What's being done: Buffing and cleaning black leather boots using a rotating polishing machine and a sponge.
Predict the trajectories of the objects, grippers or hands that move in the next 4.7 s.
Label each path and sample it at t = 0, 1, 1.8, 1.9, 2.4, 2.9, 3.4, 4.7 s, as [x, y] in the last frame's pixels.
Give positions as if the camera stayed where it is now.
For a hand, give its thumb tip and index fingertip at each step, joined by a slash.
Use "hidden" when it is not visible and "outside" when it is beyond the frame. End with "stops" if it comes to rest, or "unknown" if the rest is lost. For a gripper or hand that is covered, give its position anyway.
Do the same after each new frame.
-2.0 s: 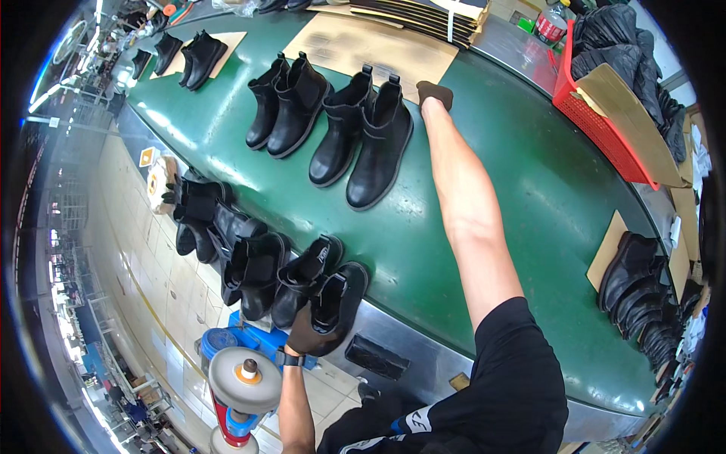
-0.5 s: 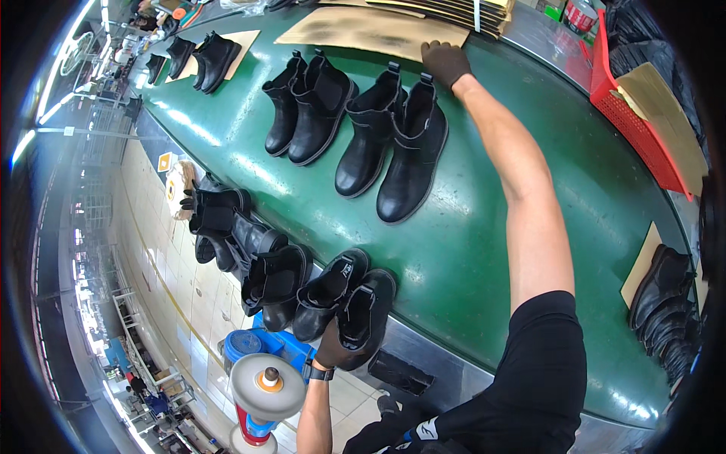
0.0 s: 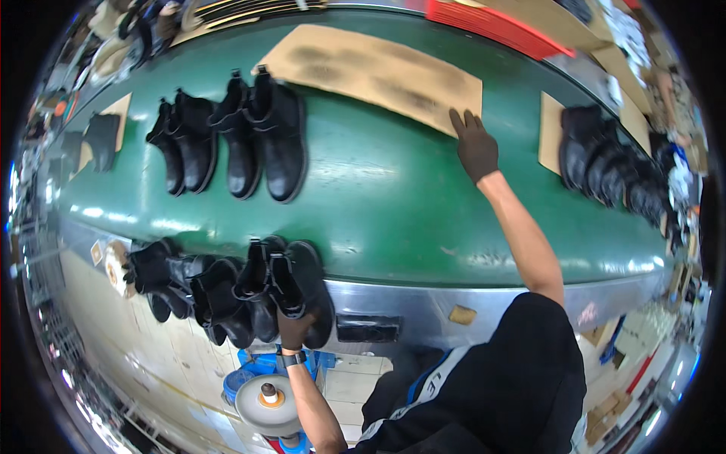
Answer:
black leather ankle boot: [302, 289] [349, 385] [376, 400] [373, 394] [347, 373] [337, 402] [340, 383] [350, 388]
stained cardboard sheet: [374, 75] [438, 126] stops
left hand: [320, 316]/[300, 291] [313, 405]/[310, 376] [311, 403]/[322, 389] [307, 399]/[319, 384] [295, 369]/[303, 349] [319, 374]/[322, 359] [309, 378]/[311, 373] [305, 382]/[311, 372]
right hand: [466, 137]/[454, 112] [348, 336]/[340, 327] [417, 406]/[402, 382] [414, 399]/[402, 378] [360, 392]/[354, 381] [344, 411]/[320, 402] [344, 399]/[340, 393] [334, 393]/[334, 393]

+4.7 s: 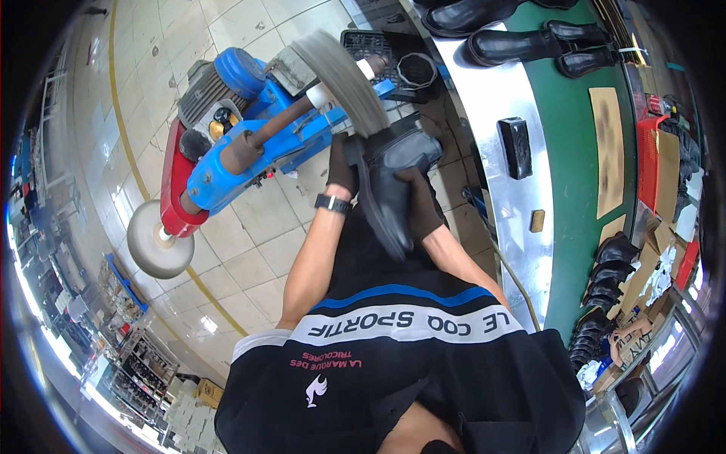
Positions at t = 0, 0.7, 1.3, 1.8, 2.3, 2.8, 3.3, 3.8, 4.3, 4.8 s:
black leather ankle boot: [392, 182] [374, 179] [367, 170] [377, 186] [397, 173] [375, 180] [346, 142] [564, 179] [614, 208] [619, 209]
left hand: [341, 131]/[359, 130] [321, 170]/[341, 154] [315, 160]/[332, 156] [356, 155]/[375, 149] [379, 166]/[385, 157] [363, 167]/[370, 162] [328, 139]/[336, 132] [399, 166]/[419, 166] [370, 158]/[363, 164] [368, 177]/[363, 180]
right hand: [398, 163]/[380, 166] [426, 212]/[399, 202] [394, 164]/[381, 171] [419, 223]/[422, 169] [449, 198]/[437, 184] [429, 186]/[426, 170] [378, 135]/[364, 125] [539, 199]/[535, 191] [589, 211]/[581, 212] [555, 53]/[576, 77]

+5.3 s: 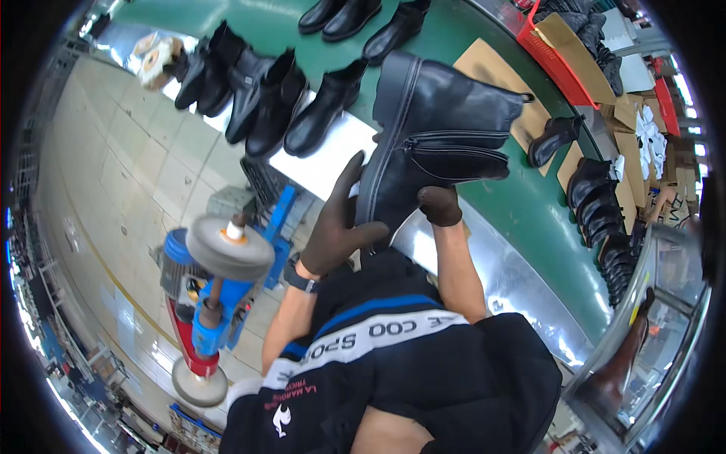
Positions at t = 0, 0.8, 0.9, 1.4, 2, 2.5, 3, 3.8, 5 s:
black leather ankle boot: [431, 136] [328, 259] [343, 256] [368, 245] [365, 253] [419, 227] [473, 215] [462, 102] [428, 57]
black leather ankle boot: [323, 110] [323, 110] [323, 110] [323, 110] [323, 110] [323, 110] [319, 97] [349, 143] [357, 139]
left hand: [380, 225]/[354, 159] [291, 306]/[310, 265] [294, 298]/[315, 262] [305, 284]/[325, 255] [342, 294]/[347, 243] [365, 177]/[346, 155] [320, 130]/[299, 111] [348, 164]/[339, 145] [345, 167]/[334, 138]
right hand: [420, 189]/[405, 139] [338, 284]/[332, 240] [343, 283]/[341, 238] [363, 275]/[367, 227] [385, 266]/[382, 235] [450, 222]/[408, 203] [499, 226]/[461, 200] [455, 110]/[458, 101] [416, 53]/[445, 50]

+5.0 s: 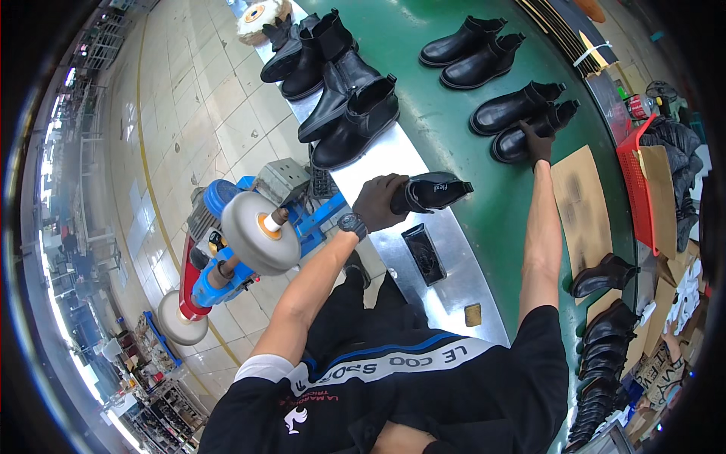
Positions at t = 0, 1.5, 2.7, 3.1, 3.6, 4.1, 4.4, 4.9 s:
black leather ankle boot: [531, 133] [548, 144] stops
black leather ankle boot: [429, 193] [314, 319] [319, 300] [298, 291] [286, 286] [307, 309] [319, 296] [308, 299]
left hand: [405, 211]/[407, 180] [285, 262]/[314, 255] [329, 250]/[341, 240] [261, 273]/[272, 271] [299, 269]/[287, 253] [285, 279]/[294, 270] [303, 246]/[320, 243] [297, 264]/[310, 260]
right hand: [522, 124]/[549, 131] [368, 346]/[365, 326] [320, 327]/[323, 293] [332, 279]/[324, 288] [335, 276]/[318, 281] [329, 300]/[323, 298] [323, 279]/[317, 276] [305, 316]/[343, 275]

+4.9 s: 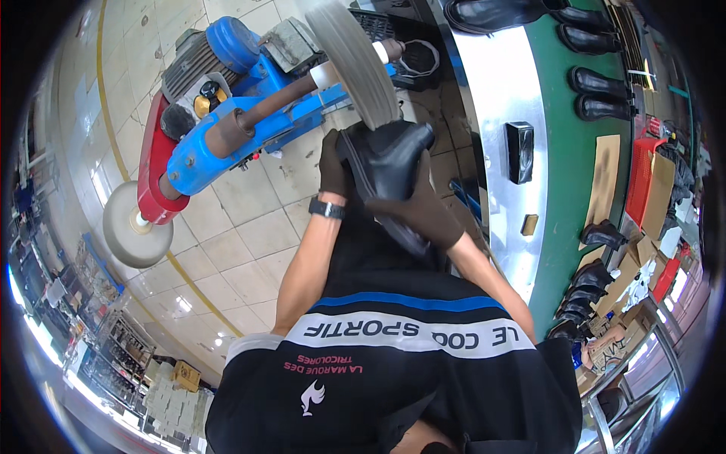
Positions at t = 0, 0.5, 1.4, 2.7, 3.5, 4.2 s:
black leather ankle boot: [388, 173] [386, 190] [414, 171] [502, 182] [603, 210] [609, 231]
left hand: [334, 133]/[352, 130] [359, 160]/[369, 142] [355, 126]/[377, 126] [409, 197]/[416, 177] [558, 156]/[546, 142] [479, 166]/[475, 156]
right hand: [377, 197]/[420, 150] [411, 230]/[404, 165] [444, 170]/[437, 150] [508, 267]/[524, 215] [562, 221]/[566, 216] [552, 190]/[550, 187]

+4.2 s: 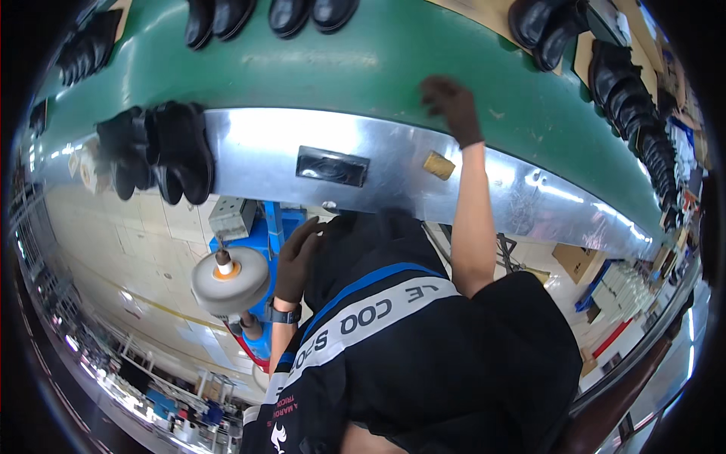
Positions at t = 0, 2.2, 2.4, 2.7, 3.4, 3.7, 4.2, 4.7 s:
black leather ankle boot: [335, 11] [335, 11] [335, 11] [335, 11] [243, 120] [246, 296] [335, 253] [315, 246]
black polishing wax block: [332, 167] [267, 302] [293, 232] [340, 169] stops
left hand: [314, 239]/[315, 220] [290, 252]/[280, 240] [319, 267]/[317, 256] [312, 261]/[312, 249] [303, 209]/[201, 199] [223, 304]/[188, 277] [273, 267]/[281, 246] [256, 255]/[265, 228]
right hand: [428, 88]/[428, 83] [302, 276]/[277, 244] [324, 217]/[323, 185] [353, 148]/[362, 117] [316, 34]/[372, 22] [304, 260]/[278, 237] [369, 278]/[353, 269] [319, 285]/[314, 271]

